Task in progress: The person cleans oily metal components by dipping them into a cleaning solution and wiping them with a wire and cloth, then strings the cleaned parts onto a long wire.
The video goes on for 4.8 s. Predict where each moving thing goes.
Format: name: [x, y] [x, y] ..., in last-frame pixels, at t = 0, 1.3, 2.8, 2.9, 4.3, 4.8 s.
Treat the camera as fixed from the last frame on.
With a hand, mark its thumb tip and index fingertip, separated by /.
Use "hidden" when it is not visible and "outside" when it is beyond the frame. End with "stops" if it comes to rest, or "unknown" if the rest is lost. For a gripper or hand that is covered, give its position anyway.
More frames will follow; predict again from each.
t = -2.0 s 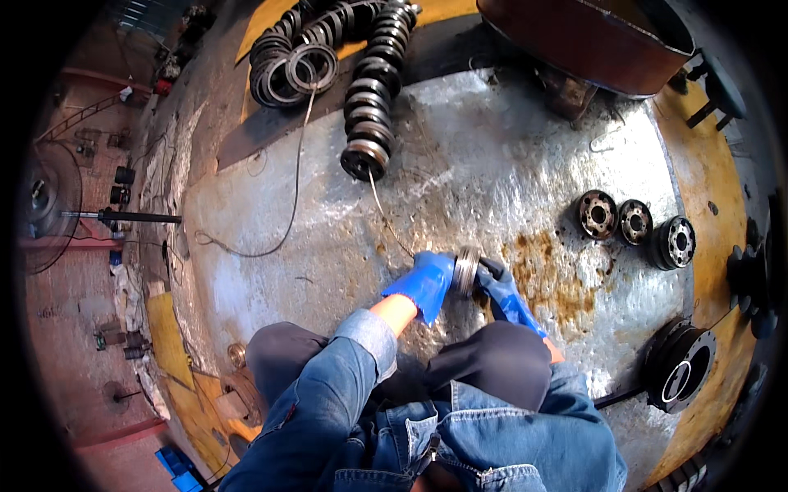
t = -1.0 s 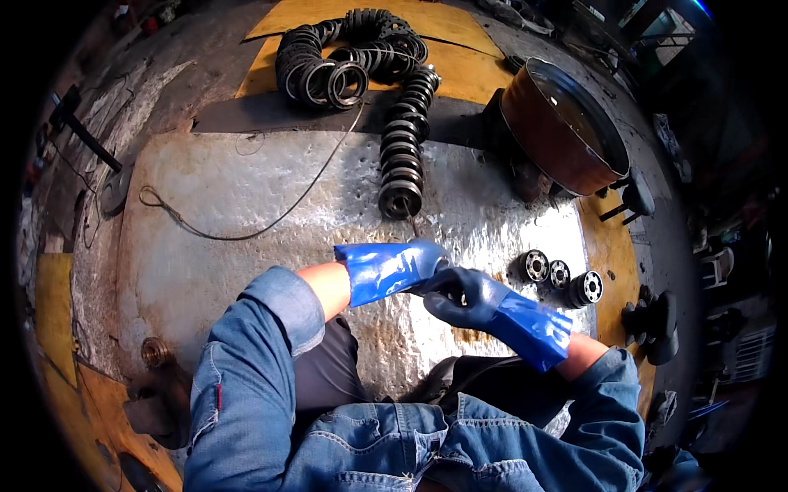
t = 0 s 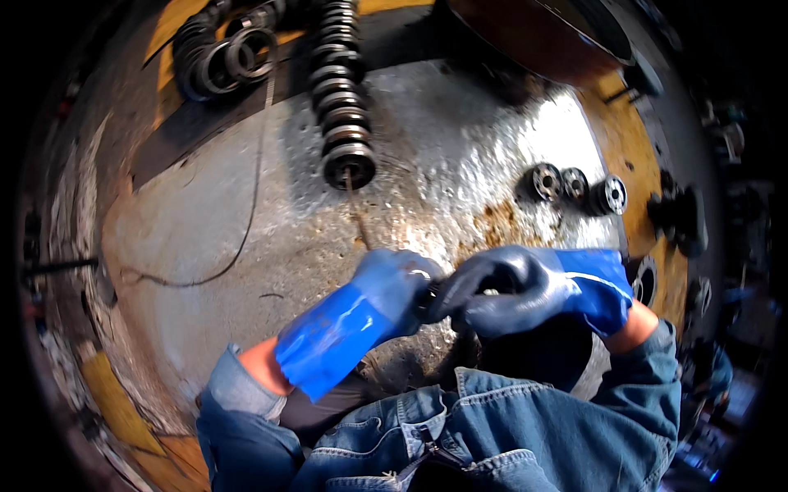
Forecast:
round steel valve disc: [545, 182] [465, 236] [358, 177] stops
round steel valve disc: [574, 183] [574, 183] [574, 183] [574, 183] [472, 240] [441, 257]
steel wire with looped end: [361, 221] [350, 235] [397, 256] [410, 252] [362, 257] [355, 251]
left hand: [425, 304]/[436, 283] [431, 257]/[417, 247] [448, 289]/[460, 265] [435, 292]/[447, 270] [421, 267]/[411, 260] [426, 269]/[417, 259]
right hand: [481, 322]/[457, 305] [456, 233]/[456, 229] [475, 353]/[448, 332] [463, 350]/[439, 333] [469, 233]/[468, 231] [456, 247]/[452, 238]

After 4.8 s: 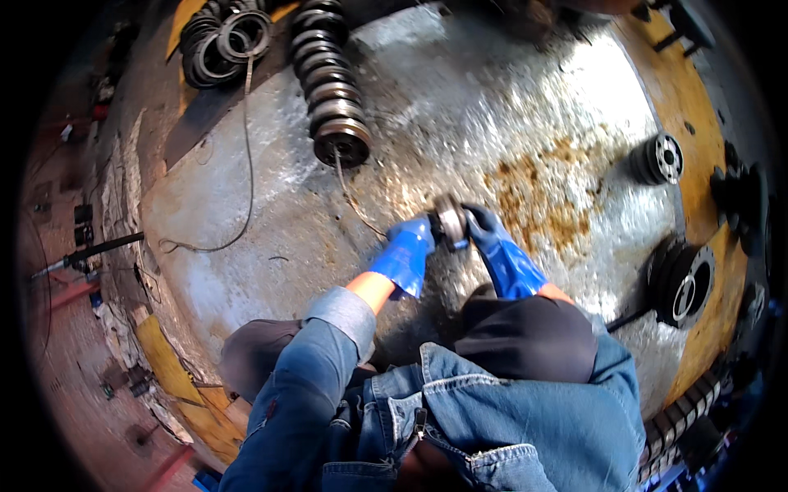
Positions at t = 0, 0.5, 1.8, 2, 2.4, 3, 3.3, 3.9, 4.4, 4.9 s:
round steel valve disc: [451, 223] [434, 237] [339, 160] stops
round steel valve disc: [666, 159] [666, 159] [668, 161] [654, 160] [498, 203] [443, 215] [432, 213] [420, 219] [348, 177] [348, 177]
steel wire with looped end: [359, 214] [372, 168] [317, 196] [317, 204] [356, 220] [359, 221] [347, 219] [373, 202] [322, 227] [346, 208]
left hand: [436, 235]/[429, 223] [389, 222]/[397, 210] [330, 259]/[319, 257] [342, 261]/[332, 256] [421, 239]/[413, 230] [426, 234]/[421, 221] [439, 229]/[434, 220] [367, 221]/[364, 215] [380, 266]/[387, 248] [370, 264]/[362, 249]
right hand: [467, 212]/[465, 202] [454, 255]/[454, 246] [637, 177]/[655, 163] [628, 179]/[643, 166] [493, 196]/[506, 183] [459, 200]/[462, 190] [455, 205]/[459, 190] [438, 251]/[451, 221] [336, 317]/[335, 285] [615, 176]/[635, 160]

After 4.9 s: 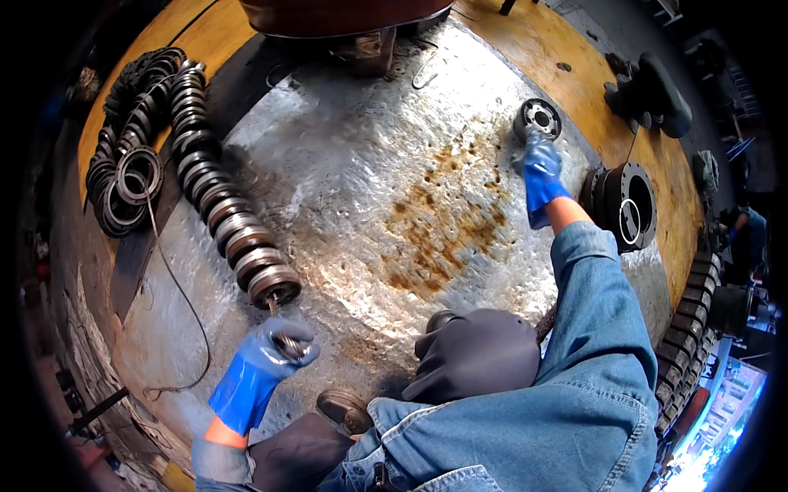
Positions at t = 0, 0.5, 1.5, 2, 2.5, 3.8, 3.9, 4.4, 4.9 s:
round steel valve disc: [539, 119] [542, 127] [384, 265] [350, 292] [284, 300] stops
round steel valve disc: hidden hidden [537, 136] [537, 136] [537, 136] [453, 211] [413, 242] [371, 270] [365, 288]
steel wire with looped end: [273, 312] [273, 306] [324, 298] [314, 299] [290, 325] [317, 312] [317, 313] [314, 313] [353, 296]
left hand: [315, 352]/[302, 342] [336, 339]/[326, 334] [378, 287]/[375, 279] [304, 301]/[296, 272] [333, 349]/[331, 336] [375, 305]/[361, 300] [375, 303]/[362, 296] [364, 305]/[355, 294] [343, 313]/[340, 301]
right hand: [512, 156]/[526, 130] [524, 156]/[533, 136] [388, 257]/[388, 242] [376, 306]/[373, 289] [315, 381]/[306, 367] [448, 200]/[451, 193] [414, 237]/[418, 222] [384, 266]/[382, 250] [389, 276]/[383, 265]

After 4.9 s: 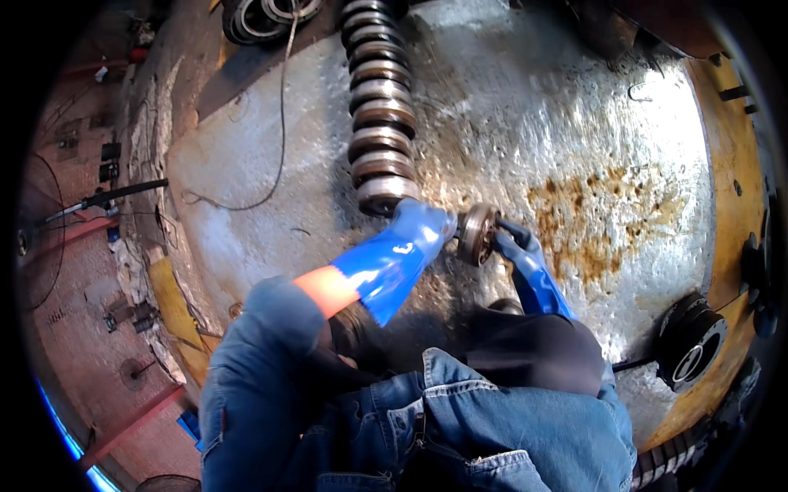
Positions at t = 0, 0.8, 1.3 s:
round steel valve disc: [478, 234] [311, 228] [311, 228]
steel wire with looped end: [457, 230] [371, 257] [422, 260]
left hand: [437, 239]/[441, 226] [334, 339]/[338, 341] [201, 350]/[212, 337]
right hand: [501, 236]/[500, 221] [364, 319]/[361, 312] [399, 307]/[409, 300]

